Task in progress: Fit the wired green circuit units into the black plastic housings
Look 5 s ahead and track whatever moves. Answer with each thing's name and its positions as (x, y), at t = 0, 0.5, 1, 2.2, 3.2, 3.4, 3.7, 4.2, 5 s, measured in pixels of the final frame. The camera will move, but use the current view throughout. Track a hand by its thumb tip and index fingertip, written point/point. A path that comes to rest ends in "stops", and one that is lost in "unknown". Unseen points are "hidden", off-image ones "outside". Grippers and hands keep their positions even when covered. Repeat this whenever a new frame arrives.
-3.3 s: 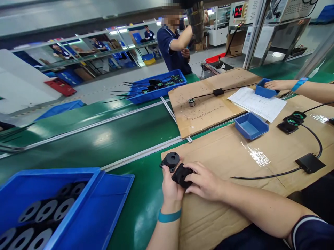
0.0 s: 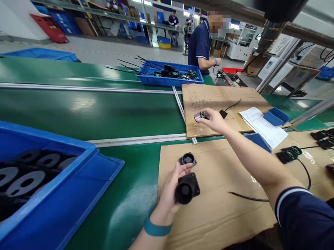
black plastic housing: (187, 189) (205, 198) (202, 185) (195, 172) (201, 177) (201, 177) (201, 175) (200, 176) (197, 170)
wired green circuit unit: (200, 116) (238, 150) (215, 165) (214, 169) (205, 176) (205, 177) (205, 175) (203, 175) (198, 169)
left hand: (179, 162)/(191, 165) (210, 180)/(204, 179) (212, 192)/(203, 178) (201, 176)/(196, 163) (200, 180)/(203, 168) (201, 180)/(205, 168) (200, 180)/(205, 168) (200, 180)/(204, 167) (200, 178)/(198, 161)
right hand: (197, 120)/(200, 114) (240, 156)/(239, 143) (212, 173)/(214, 160) (213, 177)/(215, 164) (203, 184)/(206, 171) (204, 183)/(205, 170) (201, 184)/(206, 171) (201, 181)/(205, 171) (197, 179)/(198, 167)

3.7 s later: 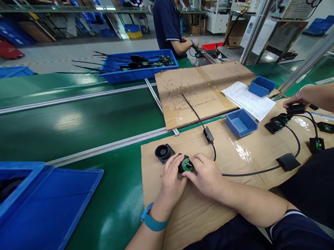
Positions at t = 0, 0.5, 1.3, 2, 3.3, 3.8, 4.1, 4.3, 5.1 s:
black plastic housing: (185, 165) (184, 166) (181, 161) (187, 158) (194, 159) (282, 131) (268, 134) stops
wired green circuit unit: (187, 164) (186, 164) (181, 159) (187, 155) (197, 157) (283, 129) (270, 133) stops
wired circuit unit with black housing: (288, 162) (288, 162) (288, 162) (288, 162) (288, 162) (285, 163) (284, 163) (283, 164) (284, 169)
left hand: (184, 169)/(185, 157) (184, 169)/(185, 157) (185, 168)/(180, 151) (148, 173)/(150, 161) (151, 160)/(147, 158) (156, 161)/(153, 155) unknown
right hand: (184, 173)/(188, 160) (183, 171)/(187, 160) (181, 170)/(180, 157) (186, 163)/(188, 154) (189, 168)/(193, 154) (280, 127)/(285, 125) (267, 134)/(270, 130) (282, 153)/(281, 146) (284, 162)/(284, 155)

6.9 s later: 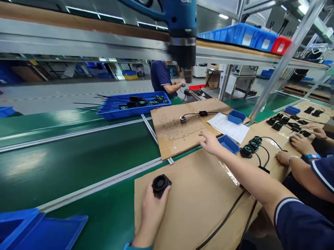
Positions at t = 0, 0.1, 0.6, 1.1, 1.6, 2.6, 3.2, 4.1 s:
black plastic housing: (161, 185) (164, 186) (164, 185) (155, 189) (158, 193) (164, 195) (169, 197) (173, 186)
wired green circuit unit: (183, 119) (183, 119) (182, 120) (180, 184) (179, 191) (172, 191) (171, 193) (174, 183)
left hand: (168, 184)/(154, 176) (169, 186)/(160, 180) (165, 189)/(160, 177) (160, 188)/(150, 181) (164, 194)/(157, 185) (169, 197)/(163, 185) (172, 202)/(169, 186) (142, 193)/(150, 183)
right hand: (200, 141)/(199, 136) (193, 133)/(191, 126) (183, 122)/(181, 119) (177, 189)/(183, 182) (179, 197)/(174, 190) (173, 199)/(172, 180) (171, 202)/(170, 189) (170, 193)/(171, 180)

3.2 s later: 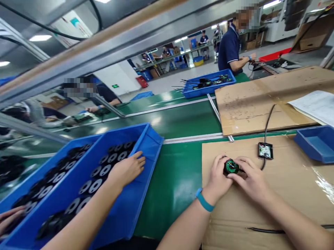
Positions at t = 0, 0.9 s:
black plastic housing: (230, 168) (234, 161)
wired green circuit unit: (231, 166) (235, 159)
left hand: (230, 174)/(231, 159) (210, 154)/(213, 151)
right hand: (232, 173)/(232, 162) (231, 166)/(233, 156)

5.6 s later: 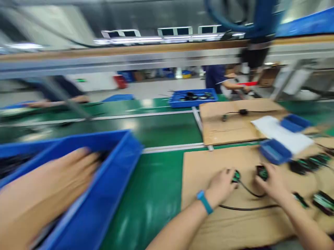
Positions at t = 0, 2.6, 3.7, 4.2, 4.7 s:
black plastic housing: (235, 178) hidden (243, 166) stops
wired green circuit unit: (236, 176) hidden (244, 165) stops
black foam discs: hidden (95, 163) hidden hidden (95, 141)
left hand: (240, 189)/(238, 173) outside unknown
right hand: (259, 175)/(261, 166) (113, 147)/(118, 145) unknown

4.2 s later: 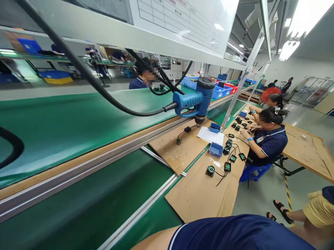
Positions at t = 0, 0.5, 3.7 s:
black foam discs: hidden outside (208, 163)

